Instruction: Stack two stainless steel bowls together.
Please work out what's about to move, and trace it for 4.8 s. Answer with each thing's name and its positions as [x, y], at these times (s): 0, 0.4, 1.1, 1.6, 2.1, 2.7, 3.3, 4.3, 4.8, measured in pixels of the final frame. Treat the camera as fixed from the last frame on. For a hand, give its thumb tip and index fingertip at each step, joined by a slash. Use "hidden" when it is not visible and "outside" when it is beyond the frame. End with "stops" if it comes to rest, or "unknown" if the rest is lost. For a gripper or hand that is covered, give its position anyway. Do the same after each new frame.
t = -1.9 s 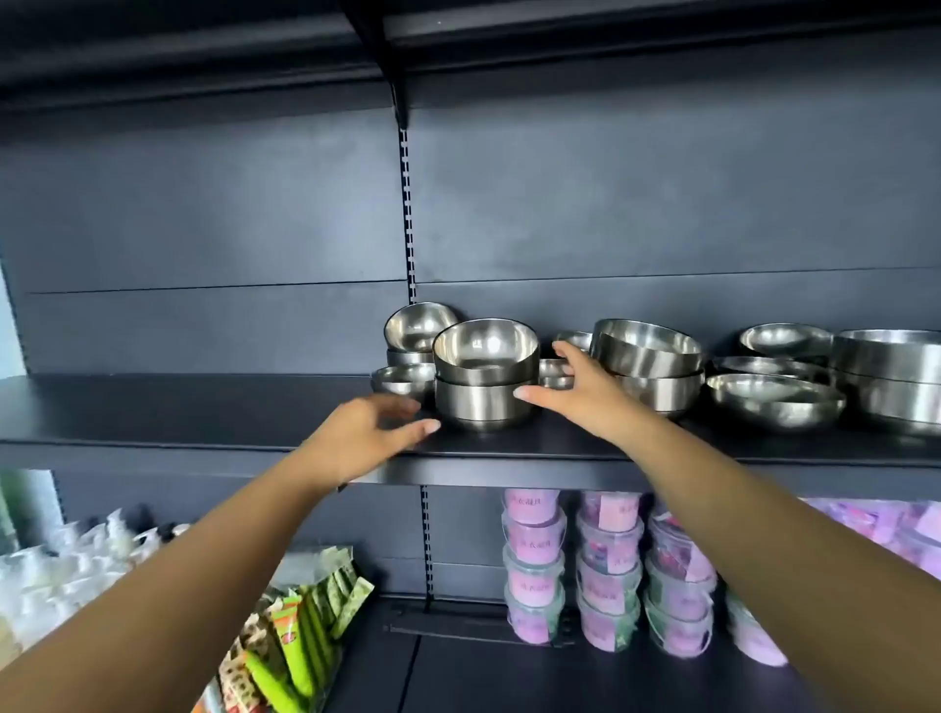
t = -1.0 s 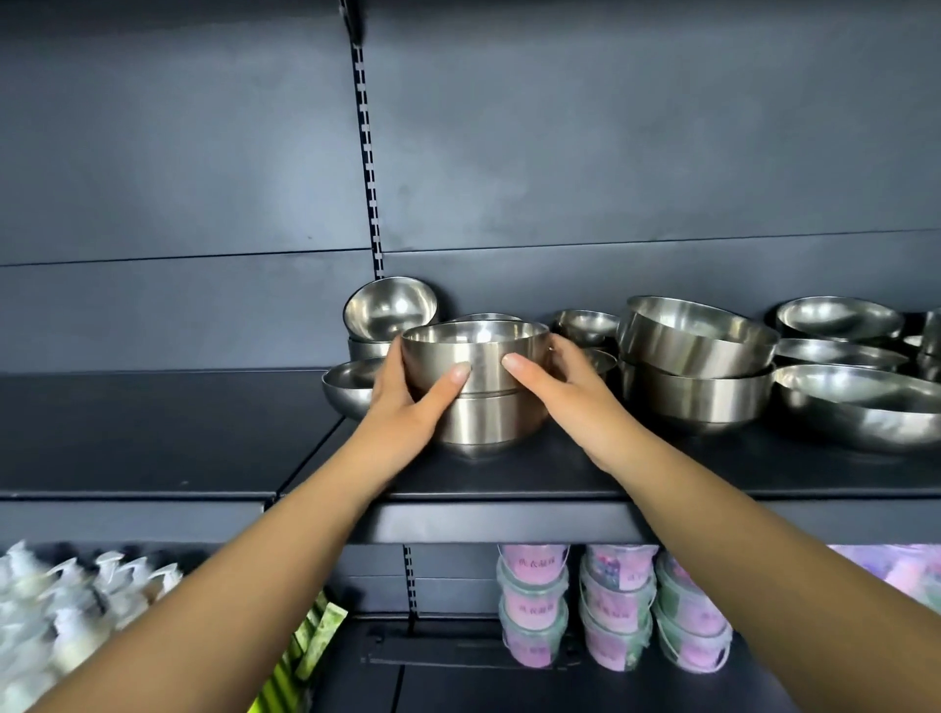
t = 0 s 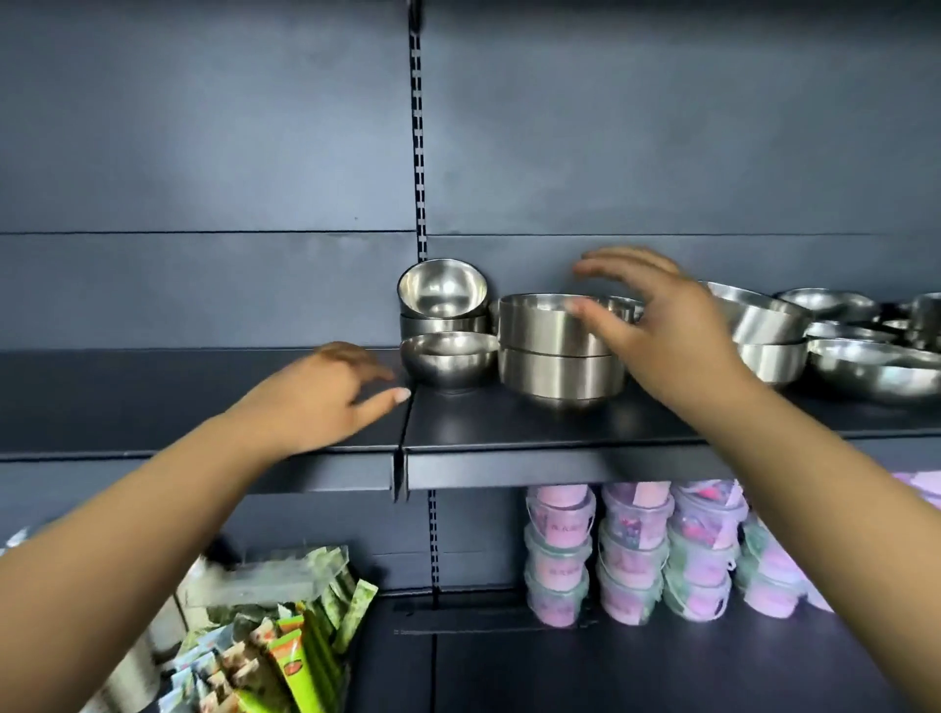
small steel bowl: [448, 359] [414, 358] [396, 366] [469, 224] [560, 244] [522, 281] [533, 296] [535, 277] [535, 277]
left hand: [402, 389]/[396, 374] [305, 452]/[334, 418] [324, 443]/[338, 414] [410, 346]/[415, 355] [539, 267]/[545, 277] [545, 274]/[550, 304] [534, 267]/[554, 296] [455, 278]/[450, 275] [443, 303]/[430, 309]
right hand: [561, 303]/[566, 266] [405, 374]/[432, 346] [397, 366]/[414, 351] [485, 225]/[490, 220] [564, 238]/[559, 235] [531, 290]/[529, 289] [548, 293]/[562, 295] [576, 249]/[566, 263] [608, 265]/[571, 283]

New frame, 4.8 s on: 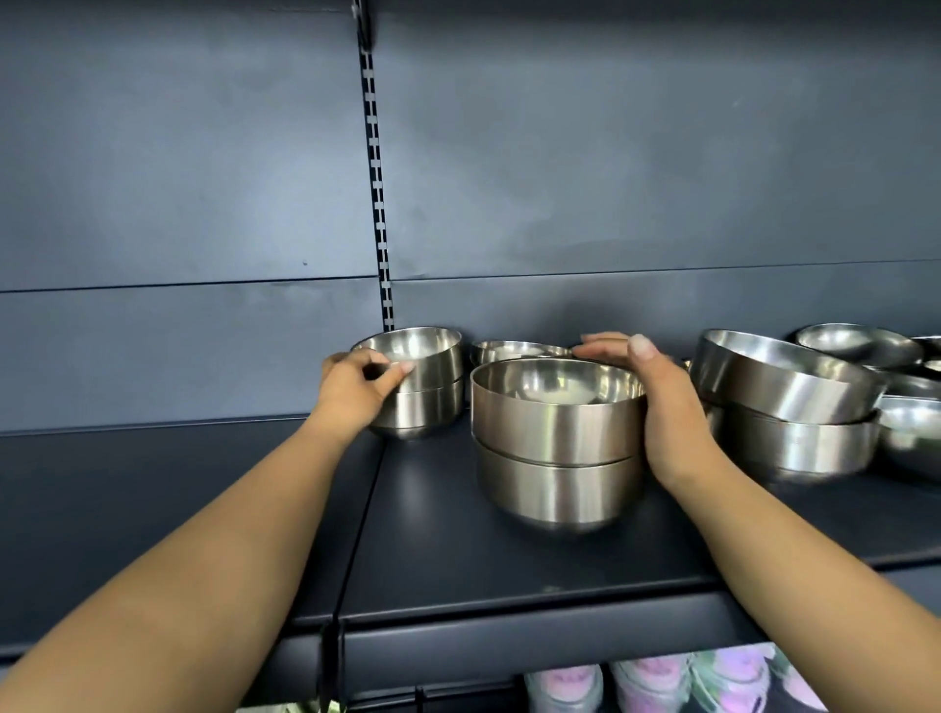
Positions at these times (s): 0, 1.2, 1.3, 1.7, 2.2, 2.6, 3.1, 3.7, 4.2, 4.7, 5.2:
pair of large steel bowls: [557, 442] [557, 442] [557, 442] [528, 440] [513, 391] [441, 252] [417, 310] [410, 313] stops
small steel bowl: [650, 412] [650, 412] [650, 412] [650, 412] [650, 412] [650, 412] [650, 412] [650, 412] [650, 412] [650, 412] [606, 425]
left hand: [411, 367]/[395, 374] [409, 374]/[378, 357] [409, 372]/[374, 355] [457, 358]/[424, 350] [470, 343]/[402, 323] [404, 198]/[329, 180] [380, 283]/[345, 268] [373, 302]/[367, 311] [372, 321]/[359, 316] [374, 328]/[344, 320] [497, 427]/[504, 424]
right hand: [622, 334]/[571, 354] [558, 427]/[589, 336] [555, 423]/[587, 338] [579, 402]/[564, 375] [569, 323]/[571, 333] [479, 193]/[462, 218] [439, 266]/[436, 283] [416, 293]/[457, 286] [420, 293]/[465, 293] [435, 287]/[472, 286] [555, 400]/[569, 409]

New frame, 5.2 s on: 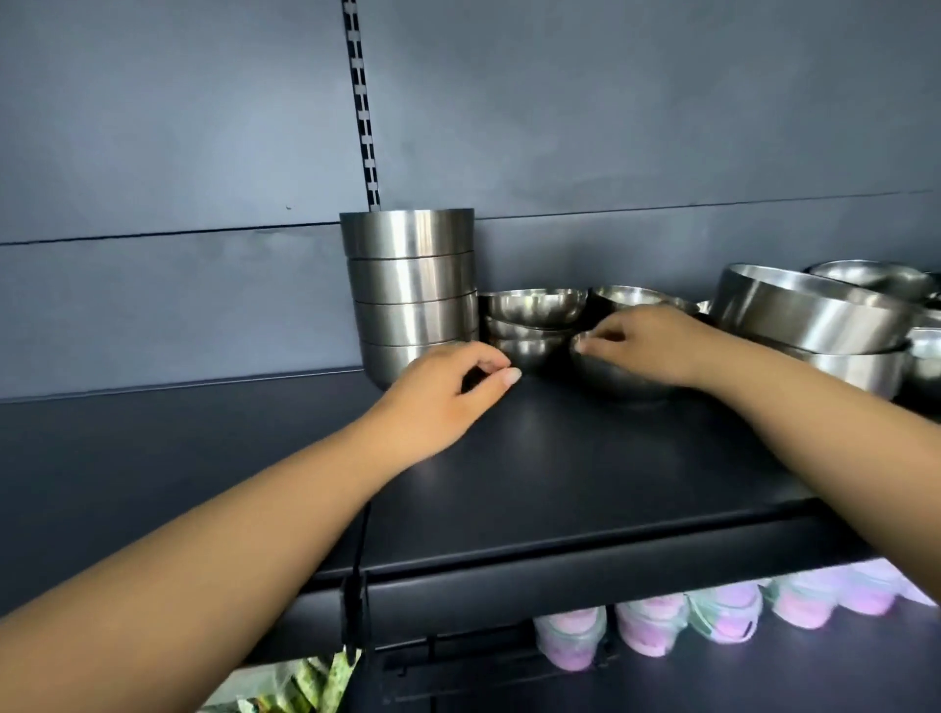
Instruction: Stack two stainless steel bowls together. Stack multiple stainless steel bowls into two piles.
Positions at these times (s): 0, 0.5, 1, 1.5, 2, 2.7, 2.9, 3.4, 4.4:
small steel bowl: [534, 306] [534, 306] [534, 306] [534, 306] [534, 306] [579, 297] [579, 295] [577, 301] [560, 309]
small steel bowl: [617, 368] [592, 391] [579, 308] [549, 263] [550, 289] [552, 278] [551, 272] [551, 279] [547, 283]
left hand: [511, 370]/[517, 367] [542, 422]/[524, 350] [547, 302]/[527, 292] [559, 215]/[498, 243] [536, 255]/[480, 255] [552, 290]/[489, 260] [553, 292]/[489, 251] [554, 297]/[482, 260] [552, 306]/[477, 272]
right hand: [568, 341]/[580, 352] [590, 391]/[575, 369] [625, 324]/[628, 245] [561, 254]/[567, 248] [565, 275]/[575, 265] [578, 285]/[580, 285] [576, 287]/[577, 278] [576, 281]/[576, 282] [573, 286]/[574, 289]

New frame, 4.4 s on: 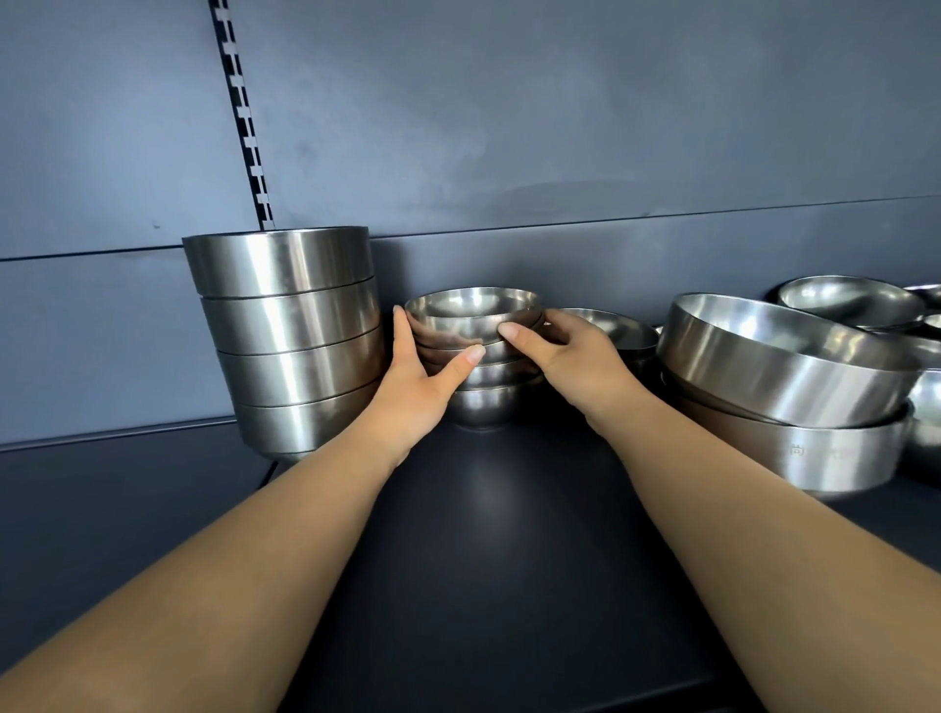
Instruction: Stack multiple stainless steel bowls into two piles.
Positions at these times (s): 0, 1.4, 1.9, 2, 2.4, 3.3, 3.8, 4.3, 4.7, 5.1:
pair of large steel bowls: [791, 393] [791, 393] [791, 393] [791, 393] [792, 390] [774, 413] [372, 477] [304, 472] stops
left hand: [477, 345]/[393, 302] [468, 449]/[452, 441] [653, 566]/[569, 486] [732, 526]/[620, 436] [858, 378]/[729, 328] [865, 403]/[691, 394] [354, 514]/[320, 473] [263, 499]/[267, 450] [198, 540]/[81, 358] outside/[901, 471]
right hand: [498, 322]/[505, 323] [632, 447]/[623, 467] outside outside [897, 389]/[868, 378] [927, 425]/[776, 394] [407, 509]/[411, 430] [326, 496]/[349, 440] [448, 474]/[491, 373] outside

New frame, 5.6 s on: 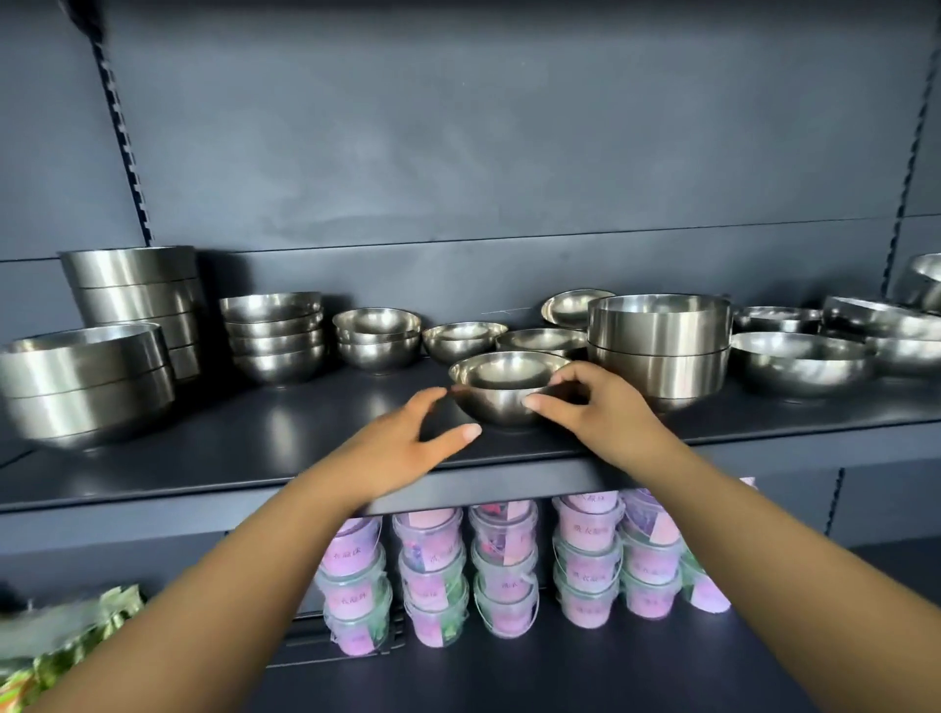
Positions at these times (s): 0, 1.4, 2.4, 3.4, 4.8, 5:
shallow steel bowl: [509, 388] [273, 287] stops
pair of large steel bowls: [659, 348] hidden [654, 351] [421, 366] [133, 294] [139, 293]
left hand: [477, 429]/[450, 384] [285, 427]/[277, 427] [674, 323]/[591, 311] [402, 347]/[384, 335] outside outside
right hand: [518, 401]/[537, 394] [285, 267]/[308, 262] [680, 298]/[720, 277] [449, 352]/[452, 340] [74, 302]/[105, 294] [73, 296]/[112, 301]

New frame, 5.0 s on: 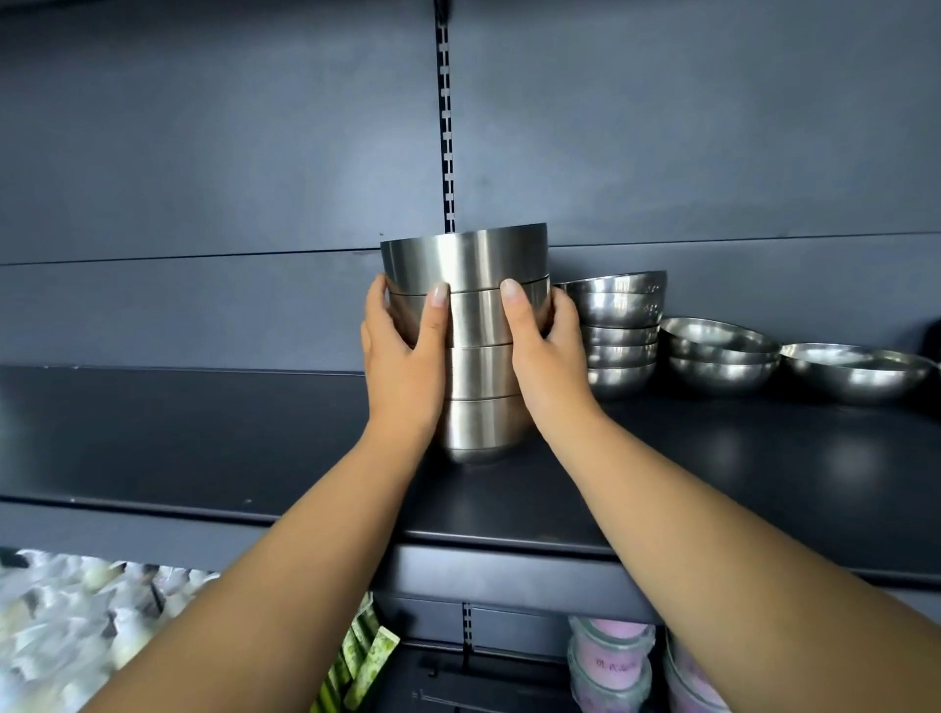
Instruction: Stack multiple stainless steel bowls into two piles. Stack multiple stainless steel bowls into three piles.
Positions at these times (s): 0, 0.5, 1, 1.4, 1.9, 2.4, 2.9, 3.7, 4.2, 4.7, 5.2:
pair of large steel bowls: [468, 287] [468, 285] [465, 283] [408, 294] stops
small steel bowl: outside outside outside outside outside outside outside [761, 338] [759, 333] [719, 327] [706, 327]
pair of small steel bowls: [719, 356] [719, 356] [719, 356] [719, 356] [719, 356] [727, 347] [804, 376] [798, 386] [788, 386] [745, 376] [723, 376]
left hand: [442, 283]/[390, 265] [457, 298]/[397, 272] [432, 302]/[371, 279] [670, 281]/[624, 218] [875, 410]/[818, 373] [760, 364]/[717, 367] [796, 387]/[775, 358] [836, 337]/[737, 340] [798, 358]/[750, 354] [746, 358]/[682, 348] [735, 368]/[660, 352]
right hand: [495, 283]/[506, 293] [496, 302]/[520, 291] [522, 305]/[539, 289] [649, 322]/[638, 349] outside outside outside [831, 321]/[815, 313] [810, 348]/[807, 349] [777, 325]/[780, 332] [880, 338]/[871, 327]

